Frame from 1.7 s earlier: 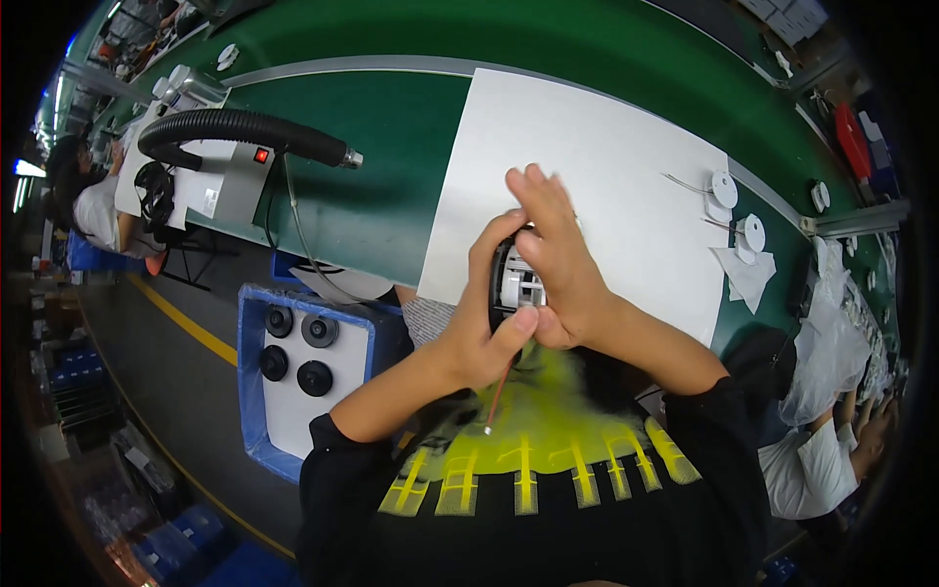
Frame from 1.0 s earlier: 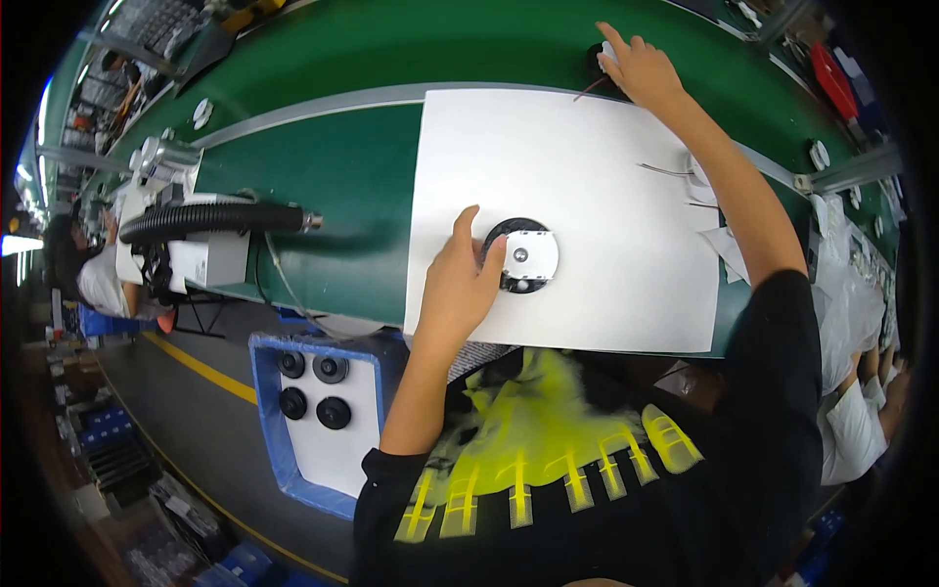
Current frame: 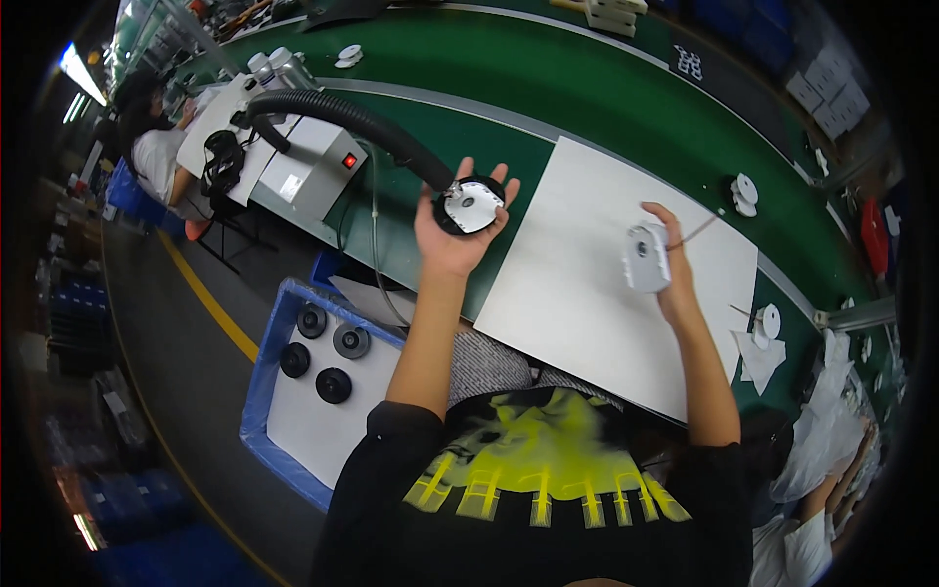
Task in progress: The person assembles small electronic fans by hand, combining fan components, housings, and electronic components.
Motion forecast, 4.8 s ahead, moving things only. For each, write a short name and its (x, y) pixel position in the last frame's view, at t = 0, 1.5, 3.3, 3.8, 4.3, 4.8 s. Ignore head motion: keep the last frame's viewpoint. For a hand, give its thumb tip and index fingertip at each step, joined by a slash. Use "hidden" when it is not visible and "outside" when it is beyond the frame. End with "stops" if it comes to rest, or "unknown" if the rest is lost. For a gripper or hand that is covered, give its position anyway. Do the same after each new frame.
round black fan base with white plate: (471, 205) (479, 211) (606, 340) (691, 315) (678, 320) (777, 216)
white fan housing with wire: (646, 257) (615, 247) (624, 341) (708, 315) (693, 322) (784, 209)
left hand: (427, 185)/(467, 159) (438, 195)/(476, 171) (586, 389)/(592, 296) (649, 391)/(652, 286) (651, 396)/(647, 287) (605, 305)/(602, 282)
right hand: (668, 231)/(651, 205) (618, 221)/(575, 217) (604, 375)/(579, 305) (637, 375)/(702, 296) (638, 374)/(672, 294) (757, 199)/(775, 185)

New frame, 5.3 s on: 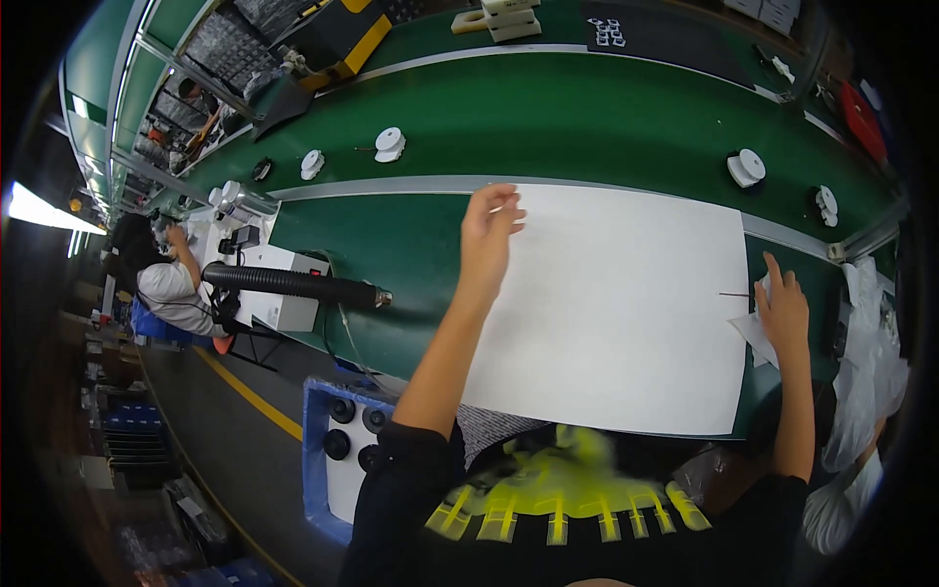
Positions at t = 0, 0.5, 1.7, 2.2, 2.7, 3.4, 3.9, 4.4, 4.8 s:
white fan housing with wire: (763, 291) (662, 315) (626, 320) (641, 340) (560, 299) (447, 296) (533, 292) (547, 346) (540, 375)
round black fan base with white plate: (376, 418) (376, 418) (387, 410) (397, 344) (419, 284) (420, 430) (433, 299) (510, 352) (518, 377)
round black fan base with white plate: hidden hidden (407, 413) (406, 307) (396, 317) stops
left hand: (511, 204)/(511, 191) (500, 405)/(503, 400) (420, 412)/(375, 378) (430, 337)/(390, 304) (387, 277)/(407, 246) (386, 430)/(399, 395) (404, 291)/(420, 265) (471, 345)/(501, 291) (506, 384)/(526, 311)
right hand: (758, 287)/(767, 256) (684, 288)/(655, 274) (658, 282)/(630, 267) (650, 309)/(644, 279) (592, 247)/(558, 243) (457, 266)/(435, 271) (551, 242)/(516, 248) (564, 353)/(564, 302) (549, 398)/(541, 347)

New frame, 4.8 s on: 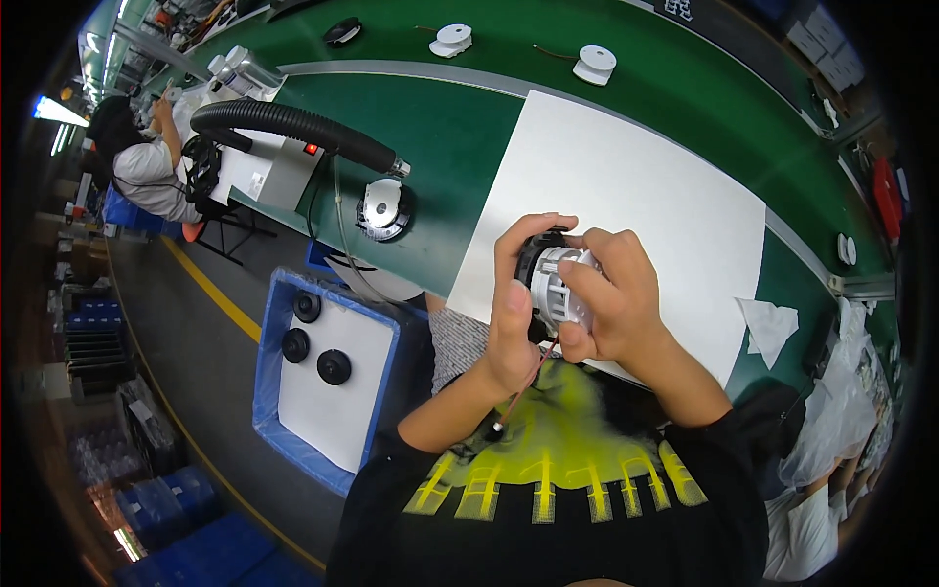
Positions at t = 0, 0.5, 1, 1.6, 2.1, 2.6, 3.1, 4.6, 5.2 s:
white fan housing with wire: (565, 288) (573, 288) (570, 288) (573, 302) (570, 304) (573, 312) (575, 313) (585, 333) (582, 333)
round black fan base with white plate: (537, 285) (545, 285) (547, 279) (548, 287) (550, 296) (549, 297) (551, 298) (553, 324) (556, 331)
left hand: (516, 292)/(548, 216) (528, 287)/(564, 223) (532, 281)/(567, 225) (529, 311)/(573, 243) (535, 323)/(564, 239) (534, 313)/(573, 241) (552, 328)/(573, 245) (537, 354)/(578, 261) (544, 373)/(580, 271)
right hand: (556, 323)/(558, 261) (558, 330)/(575, 250) (559, 328)/(575, 254) (568, 344)/(584, 269) (567, 346)/(574, 277) (559, 353)/(570, 280) (560, 349)/(580, 290) (591, 384)/(592, 314) (585, 372)/(589, 310)

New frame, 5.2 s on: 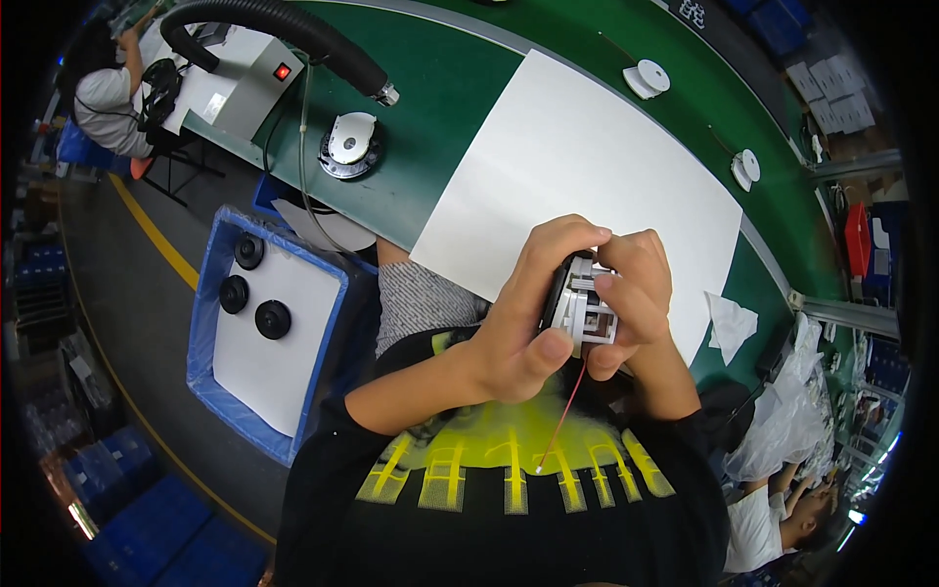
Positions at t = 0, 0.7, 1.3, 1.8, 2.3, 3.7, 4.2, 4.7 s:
white fan housing with wire: (591, 304) (591, 305) (581, 295) (586, 297) (606, 317) (489, 271) (460, 247) (527, 258)
round black fan base with white plate: (562, 298) (564, 303) (559, 299) (568, 302) (577, 327) (530, 246) (506, 209) (657, 290)
white fan housing with wire: (745, 169) (745, 169) (745, 169) (745, 169) (745, 169) (745, 169) (819, 244) (776, 277)
white fan housing with wire: (647, 78) (647, 78) (647, 78) (647, 78) (647, 78) (647, 78) (647, 78) (769, 195)
left hand: (561, 345)/(594, 236) (601, 370)/(591, 237) (610, 340)/(581, 227) (597, 327)/(592, 232) (602, 355)/(609, 251) (519, 237)/(553, 207) (506, 216)/(515, 179) (642, 314)/(687, 295)
right hand: (586, 347)/(591, 280) (596, 349)/(593, 276) (579, 330)/(584, 253) (585, 337)/(587, 261) (646, 305)/(650, 285) (762, 218)/(770, 212) (787, 235)/(805, 233) (757, 188)/(772, 181)

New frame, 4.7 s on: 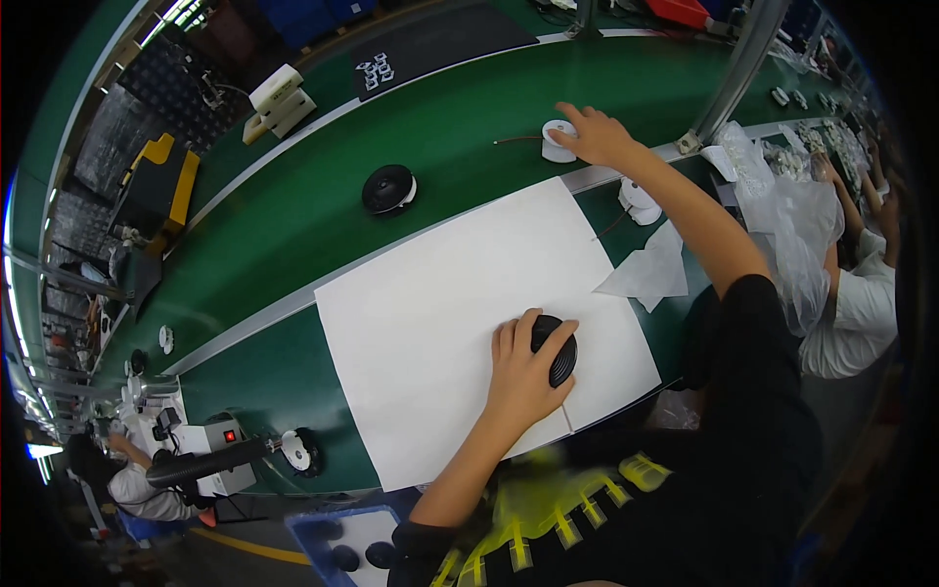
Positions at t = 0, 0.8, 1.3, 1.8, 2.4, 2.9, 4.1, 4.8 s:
white fan housing with wire: (465, 408) (537, 345) (537, 345) (537, 345) (537, 345) (537, 345) (338, 382) (353, 386)
round black fan base with white plate: (552, 349) (400, 415) (401, 462) (344, 459) (306, 422) (332, 450) (378, 496) (307, 477)
white fan housing with wire: (640, 200) (640, 200) (640, 200) (640, 200) (522, 295) (525, 310) stops
white fan housing with wire: (559, 141) (587, 229) (532, 366) stops
round black fan base with white plate: (389, 189) (389, 189) (423, 197) (456, 260) stops
left hand: (563, 372)/(575, 326) (353, 422)/(379, 376) (360, 473)/(370, 424) (316, 464)/(318, 432) (291, 415)/(287, 386) (324, 451)/(318, 410) (374, 495)/(370, 460) (292, 477)/(291, 444)
right hand: (555, 136)/(561, 108) (557, 260)/(540, 220) (442, 218)/(403, 174) (554, 250)/(549, 207) (509, 294)/(500, 274) (447, 405)/(421, 383) (312, 373)/(300, 390) (333, 371)/(322, 399)

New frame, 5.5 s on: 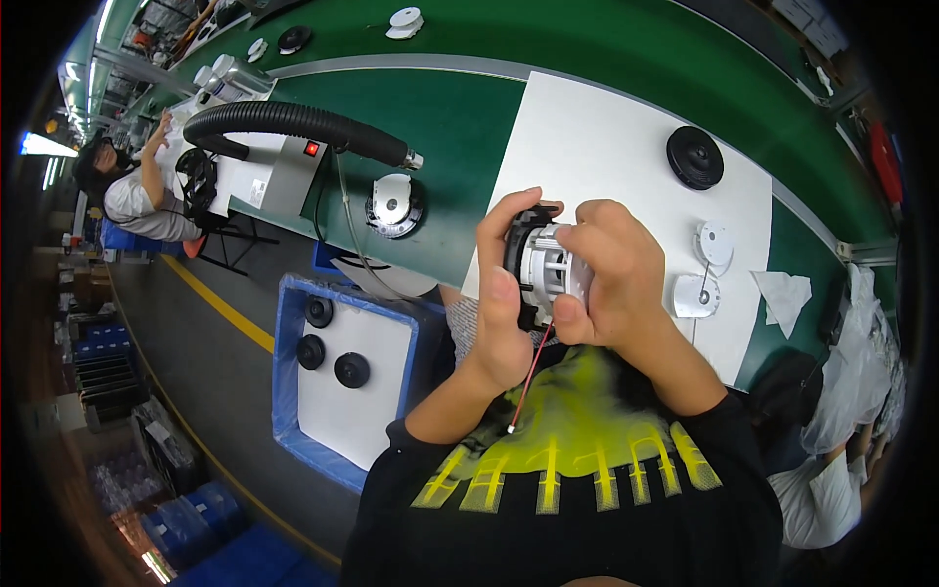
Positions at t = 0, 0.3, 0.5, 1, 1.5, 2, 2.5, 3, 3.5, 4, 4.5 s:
white fan housing with wire: (559, 269) (560, 277) (560, 277) (562, 285) (607, 293) (617, 304) (754, 112) (794, 140) stops
round black fan base with white plate: (525, 269) (535, 278) (536, 280) (536, 289) (593, 296) (598, 307) (744, 115) (782, 135) stops
white fan housing with wire: (713, 247) (713, 247) (713, 247) (713, 247) (713, 247) (713, 247) (713, 247) (713, 247) (699, 228) (678, 205) (649, 174)
round black fan base with white plate: (695, 157) (695, 157) (695, 157) (695, 157) (695, 157) (695, 157) (695, 157) (688, 150) (703, 162) (746, 199) (746, 199)
round black fan base with white plate: hidden hidden hidden hidden hidden hidden hidden hidden (636, 186) (491, 223) (431, 168)
left hand: (484, 271)/(527, 193) (497, 289)/(534, 204) (514, 291)/(539, 210) (528, 313)/(548, 219) (619, 338)/(596, 225) (625, 362)/(602, 250) (586, 312)/(586, 274) (606, 203)/(608, 182) (616, 143)/(645, 150) (449, 206)/(483, 177) (391, 159)/(420, 130)
right hand: (548, 296)/(558, 226) (552, 313)/(564, 241) (553, 320)/(564, 250) (559, 326)/(555, 249) (622, 322)/(594, 219) (600, 360)/(649, 250) (747, 112)/(755, 81) (675, 175)/(681, 113) (667, 201)/(694, 107) (691, 258)/(690, 205) (676, 137)/(641, 106)

